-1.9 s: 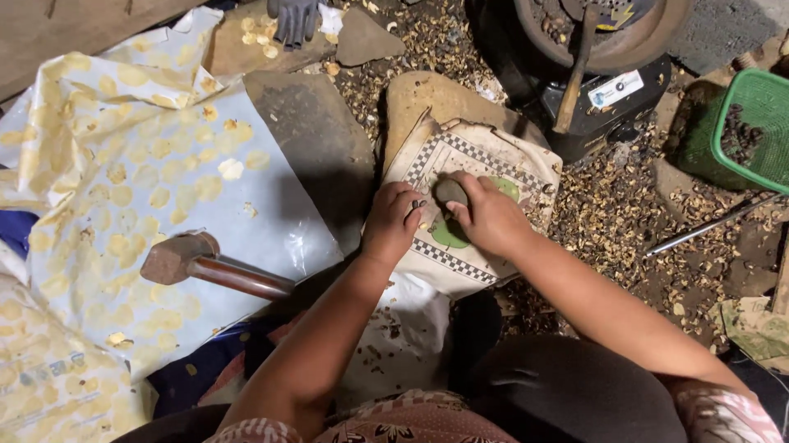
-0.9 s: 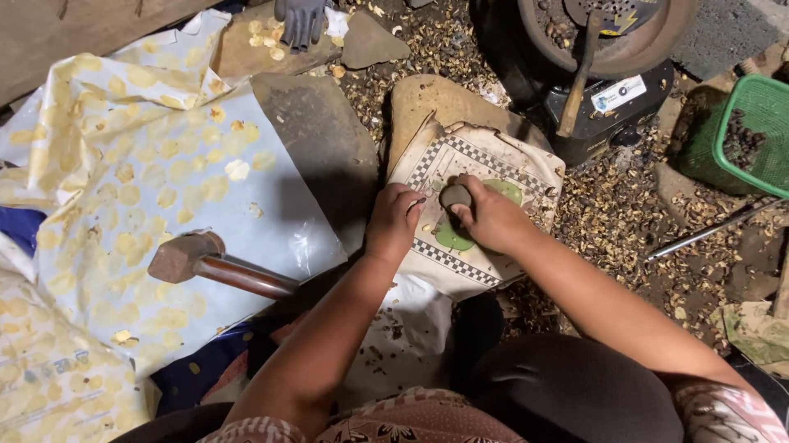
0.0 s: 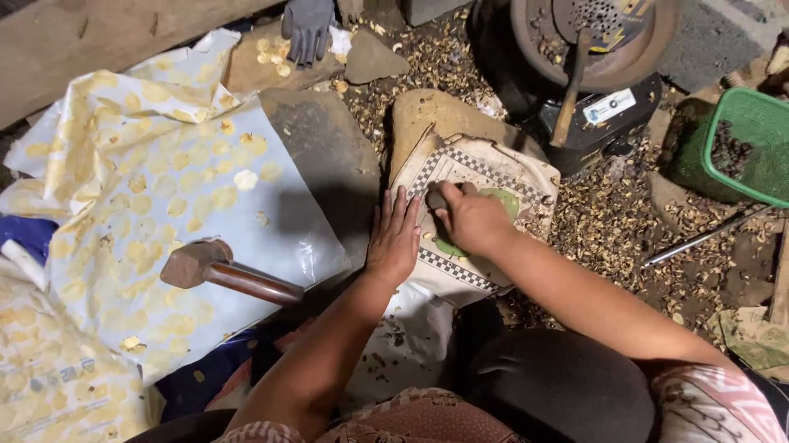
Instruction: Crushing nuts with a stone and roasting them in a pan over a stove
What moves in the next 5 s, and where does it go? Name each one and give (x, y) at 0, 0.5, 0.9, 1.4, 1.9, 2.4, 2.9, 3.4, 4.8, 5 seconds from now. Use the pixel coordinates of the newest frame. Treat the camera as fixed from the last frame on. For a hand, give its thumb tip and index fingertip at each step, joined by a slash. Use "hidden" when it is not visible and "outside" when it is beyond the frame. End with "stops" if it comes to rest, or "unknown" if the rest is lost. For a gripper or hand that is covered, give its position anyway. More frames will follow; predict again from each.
round grey stone: (438, 198) (487, 186) stops
square-headed hammer: (222, 273) (222, 273) (222, 273) (222, 273) (222, 273) (302, 250) (296, 190) (289, 187) (238, 158) (243, 150)
small handful of nuts: hidden hidden hidden (439, 254) (20, 235) hidden hidden hidden hidden hidden
left hand: (417, 226)/(416, 196) (423, 231)/(420, 204) (436, 236)/(432, 230) (442, 227)/(445, 235) outside/(21, 200) (242, 200)/(248, 195) (237, 201)/(237, 199) (218, 219)/(219, 208) (311, 258)/(315, 247) (294, 251)/(291, 251)
right hand: (440, 215)/(438, 187) (486, 214)/(475, 183) (465, 236)/(471, 227) (458, 256)/(455, 230) (284, 296)/(288, 270) (285, 265)/(318, 251) (282, 209)/(315, 201) (278, 208)/(309, 198) (223, 183)/(252, 191) (227, 185)/(251, 184)

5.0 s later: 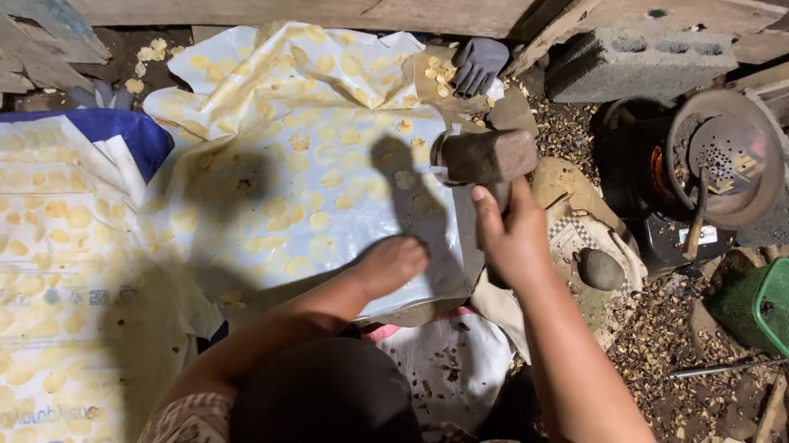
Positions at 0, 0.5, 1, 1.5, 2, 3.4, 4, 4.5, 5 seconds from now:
square-headed hammer: (491, 170) (448, 196) (459, 200) (436, 182) (409, 200) (379, 248) stops
perforated ladle with wooden handle: (704, 188) (704, 188) (704, 188) (704, 188) (704, 188) (707, 186) (728, 216) (716, 194) (710, 193)
left hand: (422, 263)/(418, 261) (376, 215)/(376, 206) (382, 202)/(383, 195) (322, 203)/(286, 170) (335, 204)/(301, 163) (285, 292)/(300, 276) (414, 342)/(434, 311) (410, 356)/(417, 308) (419, 357)/(417, 302)
right hand: (473, 195)/(487, 202) (435, 217)/(456, 218) (439, 219)/(449, 215) (423, 203)/(443, 204) (403, 217)/(427, 217) (712, 234)/(703, 221) (770, 276)/(760, 272) (747, 265)/(737, 254) (737, 256)/(730, 246)

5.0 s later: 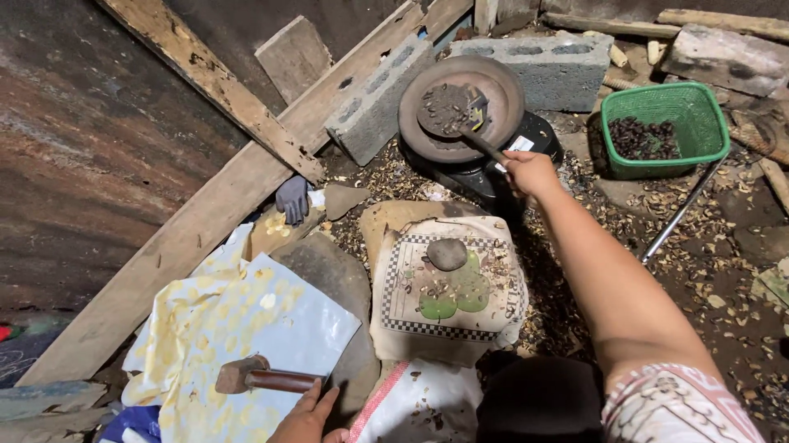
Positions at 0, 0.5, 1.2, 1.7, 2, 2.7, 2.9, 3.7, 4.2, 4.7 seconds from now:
left hand: (348, 433)/(333, 389) (347, 436)/(340, 391) (334, 424)/(342, 395) (334, 423)/(344, 397) (335, 421)/(343, 395) (352, 441)/(343, 396) (351, 438)/(341, 393) (358, 439)/(348, 393) (364, 440)/(364, 398) (436, 376)/(440, 342)
right hand: (505, 162)/(501, 157) (512, 161)/(505, 155) (519, 169)/(516, 167) (509, 168)/(505, 166) (519, 167)/(514, 164) (519, 161)/(511, 159) (523, 161)/(514, 159) (520, 156)/(512, 155) (525, 159)/(532, 144) (629, 242)/(629, 239)

